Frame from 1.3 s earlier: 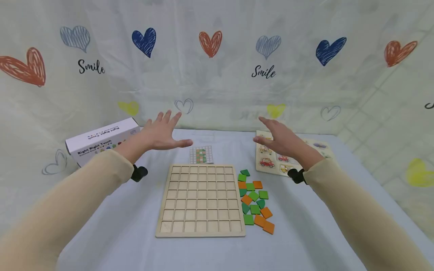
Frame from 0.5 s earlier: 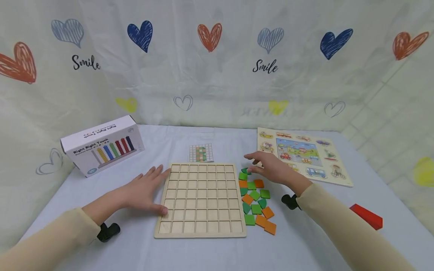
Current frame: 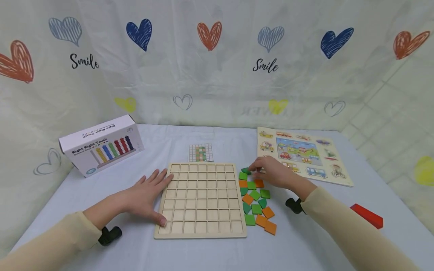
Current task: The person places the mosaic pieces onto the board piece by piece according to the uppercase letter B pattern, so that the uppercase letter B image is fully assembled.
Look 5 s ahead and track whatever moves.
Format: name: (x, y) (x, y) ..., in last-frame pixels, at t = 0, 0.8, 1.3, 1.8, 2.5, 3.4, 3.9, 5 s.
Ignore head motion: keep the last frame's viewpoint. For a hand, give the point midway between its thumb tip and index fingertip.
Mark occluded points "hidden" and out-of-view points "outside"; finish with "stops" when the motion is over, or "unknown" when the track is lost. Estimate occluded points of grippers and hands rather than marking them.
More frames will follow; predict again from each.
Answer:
orange square tile: (259, 184) (259, 182) (244, 171) (210, 170) (193, 176) stops
right hand: (256, 175) (265, 185) (251, 173) (216, 173) (199, 178) (199, 179) (203, 174) (252, 174)

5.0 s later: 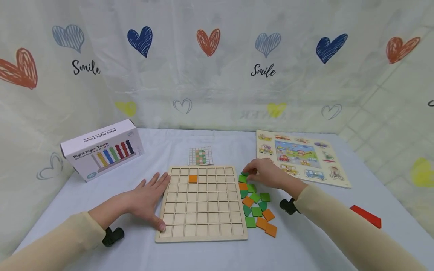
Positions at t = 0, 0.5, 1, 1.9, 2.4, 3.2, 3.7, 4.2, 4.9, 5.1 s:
light green square tile: (243, 179) (242, 179) (243, 177) (225, 172) (205, 175) (202, 178) stops
right hand: (251, 176) (248, 179) (250, 177) (232, 172) (211, 176) (207, 181) (207, 180) (209, 179) (229, 170) (239, 168)

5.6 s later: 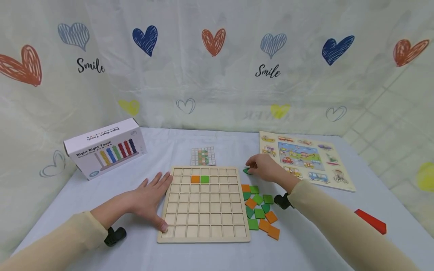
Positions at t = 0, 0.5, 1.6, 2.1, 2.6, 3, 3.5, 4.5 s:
dark green quarter-circle tile: (248, 171) (246, 172) (231, 166) (219, 173) (215, 179) stops
right hand: (253, 169) (252, 176) (233, 170) (222, 174) (218, 178) stops

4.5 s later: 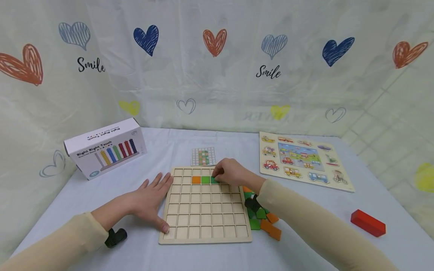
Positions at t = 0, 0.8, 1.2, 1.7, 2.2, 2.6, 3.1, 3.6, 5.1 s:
orange square tile: (247, 189) (247, 189) (247, 189) (247, 189) (247, 188) (246, 188) (246, 186) (247, 182) (215, 188)
right hand: (220, 180) (236, 173) (255, 180) (263, 189) (254, 188) (252, 189) (252, 189) (253, 185) (220, 190)

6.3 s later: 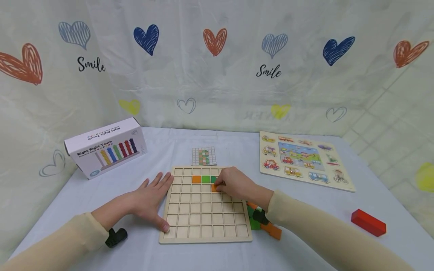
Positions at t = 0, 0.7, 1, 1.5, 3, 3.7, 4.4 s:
dark green quarter-circle tile: (248, 196) (248, 196) (248, 196) (248, 195) (219, 194) (215, 197) (216, 197)
right hand: (221, 189) (250, 191) (251, 199) (251, 199) (226, 193) (222, 195) (223, 196)

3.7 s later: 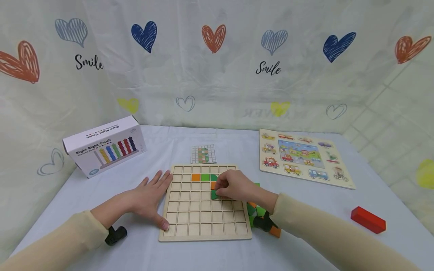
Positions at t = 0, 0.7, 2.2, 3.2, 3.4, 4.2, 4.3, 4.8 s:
right hand: (222, 193) (222, 195) (244, 187) (263, 187) (262, 188) (262, 187) (262, 187) (262, 183)

